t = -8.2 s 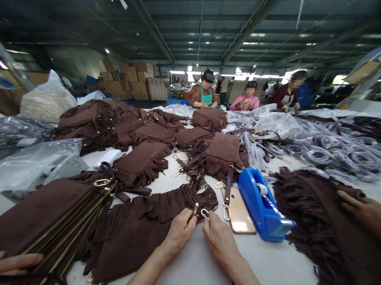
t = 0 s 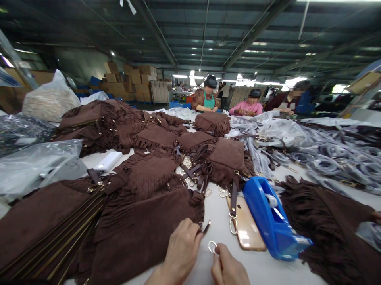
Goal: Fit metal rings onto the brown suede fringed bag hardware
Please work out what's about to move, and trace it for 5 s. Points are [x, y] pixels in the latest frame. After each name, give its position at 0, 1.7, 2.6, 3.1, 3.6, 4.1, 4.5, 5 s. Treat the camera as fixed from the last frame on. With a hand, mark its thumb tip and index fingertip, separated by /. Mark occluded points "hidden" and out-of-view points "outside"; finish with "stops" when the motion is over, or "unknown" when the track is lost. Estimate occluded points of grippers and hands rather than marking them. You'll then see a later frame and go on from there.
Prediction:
brown suede fringed bag: [145, 234] [136, 241] [136, 241] [136, 240] [136, 240] [137, 240] stops
oval metal ring with brown strap: [213, 248] hidden [202, 228] [200, 226] [197, 219] [196, 221] [205, 240] [197, 228]
left hand: [200, 234]/[201, 240] [192, 223]/[190, 232] [198, 226]/[196, 228] [196, 223]/[195, 227] [195, 220]/[195, 222] [194, 222]/[193, 223] stops

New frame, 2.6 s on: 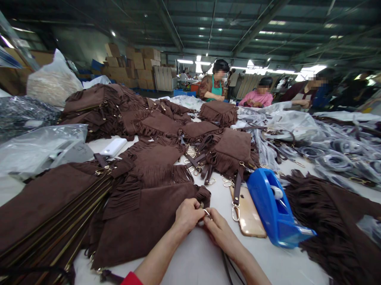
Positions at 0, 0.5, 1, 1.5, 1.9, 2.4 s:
oval metal ring with brown strap: [206, 214] [204, 212] [200, 206] [199, 207] [207, 224] [201, 214]
right hand: [204, 216]/[203, 217] [206, 219]/[202, 218] [201, 211]/[200, 213] [202, 215]/[199, 214] [210, 227]/[206, 227] [203, 223]/[199, 217]

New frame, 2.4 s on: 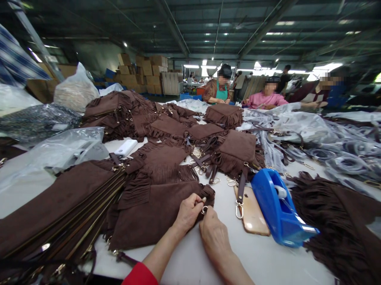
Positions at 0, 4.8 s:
brown suede fringed bag: [155, 214] [169, 212]
oval metal ring with brown strap: [205, 211] [211, 247]
left hand: [201, 203]/[201, 206] [209, 249]/[205, 252]

